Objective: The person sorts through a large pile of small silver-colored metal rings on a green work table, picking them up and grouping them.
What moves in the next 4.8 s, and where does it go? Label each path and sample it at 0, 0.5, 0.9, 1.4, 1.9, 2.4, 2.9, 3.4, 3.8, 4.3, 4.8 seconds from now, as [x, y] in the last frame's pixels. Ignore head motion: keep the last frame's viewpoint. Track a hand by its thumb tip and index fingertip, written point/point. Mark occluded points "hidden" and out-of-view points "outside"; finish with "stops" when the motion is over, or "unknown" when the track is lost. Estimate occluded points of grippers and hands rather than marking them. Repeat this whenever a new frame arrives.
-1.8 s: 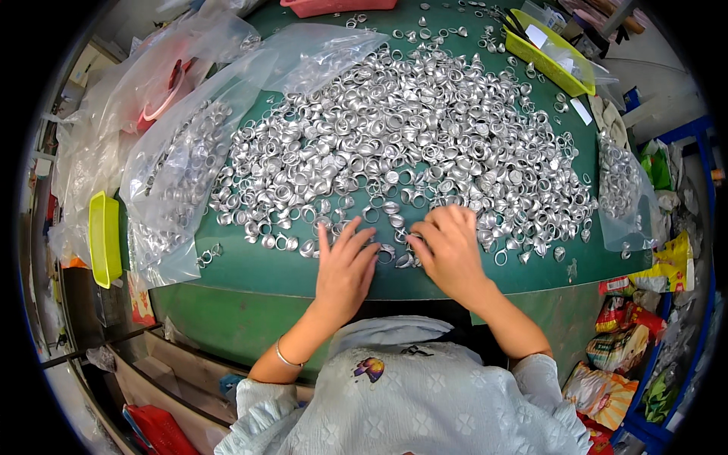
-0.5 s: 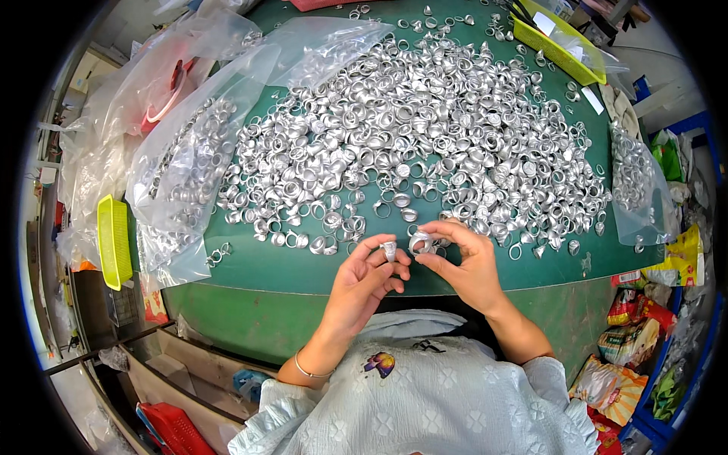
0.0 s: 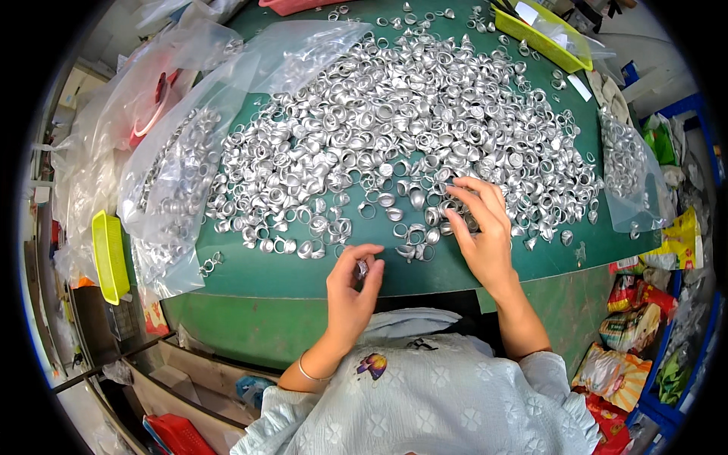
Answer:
bunch of silver rings: [361, 271] hidden hidden hidden hidden [444, 240] [428, 252] [414, 267] [418, 275] [420, 281] [418, 285]
silver ring: hidden hidden hidden hidden [474, 213] [493, 235] hidden hidden hidden hidden hidden
left hand: [382, 263]/[381, 248] [398, 260]/[397, 241] [370, 255]/[370, 234] [445, 285]/[454, 266] [439, 250]/[440, 225] [462, 251]/[460, 227] [428, 226]/[444, 240] [427, 248]/[439, 245] [432, 255]/[440, 259] [437, 260]/[442, 267] [432, 270]/[438, 258]
right hand: [448, 215]/[450, 194] [410, 269]/[430, 212] [379, 258]/[378, 220] [480, 222]/[490, 207] [480, 221]/[485, 215] [502, 227]/[494, 233] [500, 179]/[520, 153] [447, 243]/[445, 216] [464, 180]/[478, 145] [445, 245]/[439, 216] [429, 226]/[433, 183]

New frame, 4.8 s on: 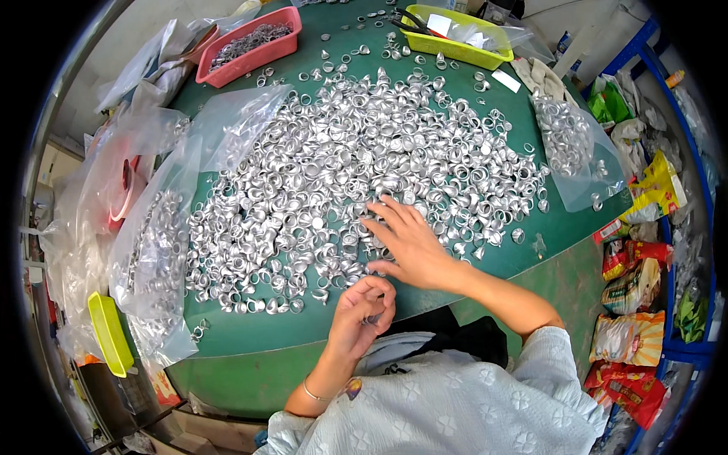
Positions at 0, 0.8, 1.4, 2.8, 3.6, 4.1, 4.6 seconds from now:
bunch of silver rings: [371, 318] [354, 323] [361, 322] [366, 325] [367, 249] [339, 240] hidden
left hand: [381, 303]/[384, 291] [362, 312]/[363, 290] [370, 310]/[372, 289] [375, 312]/[380, 289] [365, 216]/[381, 210] [332, 203]/[349, 221] [335, 211]/[356, 207]
right hand: [375, 262]/[369, 224] [359, 284]/[341, 268] [374, 198]/[374, 188] [368, 204]/[362, 191] [381, 227]/[372, 210] [338, 153]/[336, 128] [372, 213]/[363, 189]

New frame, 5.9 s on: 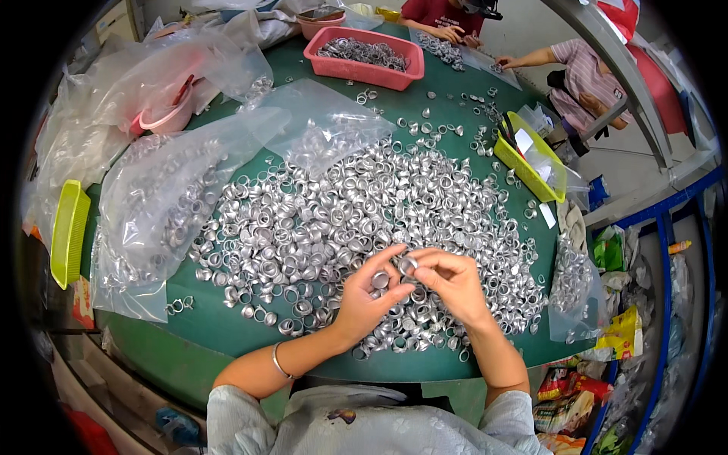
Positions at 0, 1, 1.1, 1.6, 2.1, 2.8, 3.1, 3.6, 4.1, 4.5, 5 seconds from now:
bunch of silver rings: [380, 281] [382, 300] [382, 300] [360, 279] hidden hidden hidden hidden hidden hidden hidden
silver ring: [405, 265] [422, 282] [420, 281] hidden hidden hidden hidden hidden hidden hidden hidden
left hand: [408, 287]/[404, 252] [412, 298]/[413, 274] [411, 298]/[411, 276] [380, 269]/[382, 252] [378, 263]/[386, 252] [370, 263]/[380, 258] [369, 268]/[378, 262] [373, 270]/[382, 264] [376, 269]/[386, 265] [378, 271]/[389, 265] [383, 271]/[396, 264]
right hand: [415, 272]/[410, 266] [434, 272]/[418, 283] [434, 269]/[416, 282] [423, 275]/[422, 274] [431, 219]/[447, 199] [421, 205]/[426, 196] [427, 212]/[427, 196] [430, 167]/[434, 158] [439, 191]/[440, 193] [421, 165]/[425, 166] [446, 218]/[450, 216]

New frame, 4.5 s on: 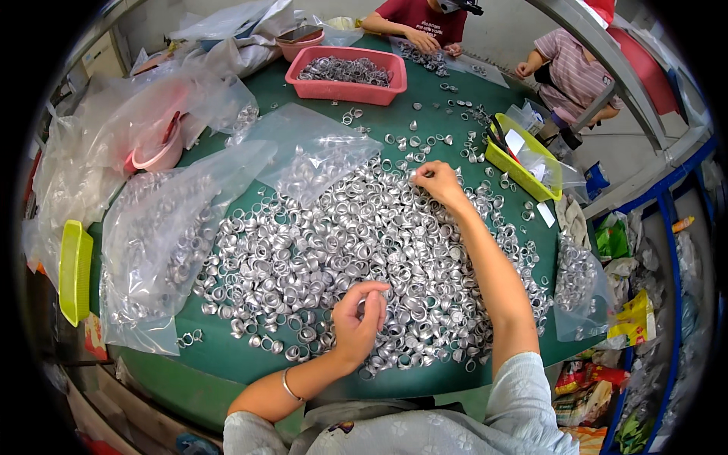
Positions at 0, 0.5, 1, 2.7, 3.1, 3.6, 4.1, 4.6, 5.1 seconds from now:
bunch of silver rings: hidden hidden [386, 320] hidden hidden hidden hidden [391, 334] [448, 388]
silver ring: hidden [442, 228] [402, 285] hidden hidden hidden hidden hidden hidden
left hand: [377, 294]/[386, 287] [382, 293]/[393, 285] [386, 285]/[402, 280] [393, 295]/[406, 295] [392, 293]/[405, 296] [392, 291]/[404, 295] [389, 293]/[401, 296] [401, 304]/[413, 308] [461, 362]/[470, 368]
right hand: [413, 180]/[417, 180] [441, 232]/[445, 230] [414, 289]/[413, 283] [447, 234]/[433, 241] [403, 226]/[407, 201] [446, 237]/[453, 232] [422, 190]/[420, 190] [447, 310]/[447, 298] [529, 335]/[540, 326]

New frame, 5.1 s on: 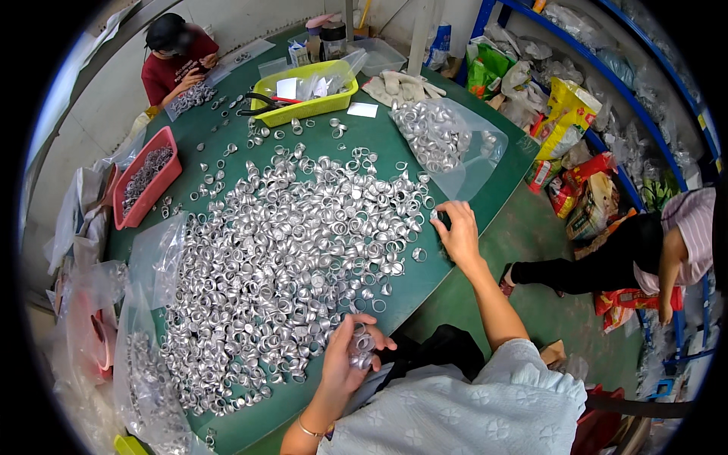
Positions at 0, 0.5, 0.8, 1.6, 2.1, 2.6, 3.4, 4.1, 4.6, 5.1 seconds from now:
bunch of silver rings: [361, 347] [368, 340] [370, 332] [371, 338] [373, 338] [370, 337] [368, 338] [368, 338] [376, 326] [371, 324]
left hand: [350, 318]/[368, 314] [358, 311]/[375, 316] [349, 306]/[370, 300] [361, 311]/[382, 306] [364, 312]/[380, 299] [360, 311]/[381, 301] [357, 313]/[383, 307] [354, 312]/[379, 303] [367, 306]/[379, 293] [374, 309]/[373, 281]
right hand: [437, 223]/[439, 206] [432, 229]/[434, 213] [404, 242]/[400, 224] [378, 216]/[376, 195] [406, 226]/[405, 215] [392, 259]/[382, 236] [384, 223]/[381, 210] [387, 224]/[385, 220] [394, 235]/[391, 225] [392, 237]/[389, 230]

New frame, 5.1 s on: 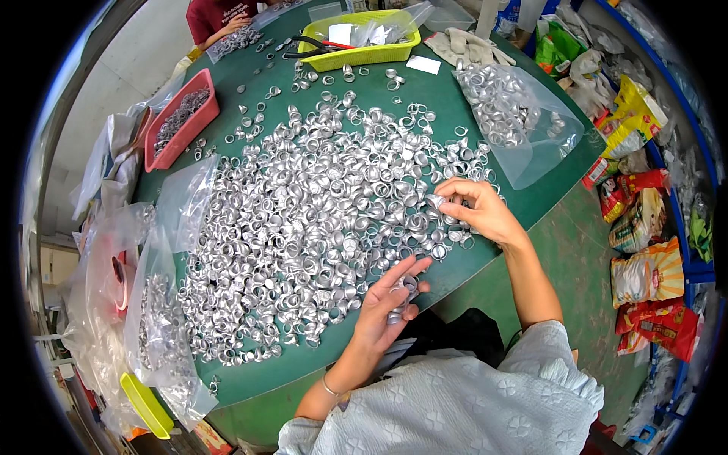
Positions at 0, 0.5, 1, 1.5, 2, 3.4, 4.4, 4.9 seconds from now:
bunch of silver rings: [399, 301] [398, 304] [405, 308] [408, 313] [406, 312] [408, 312] [409, 312] [387, 273]
left hand: [406, 286]/[411, 254] [418, 298]/[426, 285] [423, 302]/[432, 296] [427, 306]/[434, 298] [427, 306]/[434, 299] [427, 306]/[434, 299] [427, 305]/[435, 299] [376, 253]/[393, 238]
right hand: [440, 210]/[438, 200] [441, 196]/[434, 176] [430, 188]/[431, 173] [395, 210]/[395, 208] [403, 203]/[403, 199] [413, 202]/[409, 201] [413, 183]/[408, 192] [402, 209]/[399, 203]

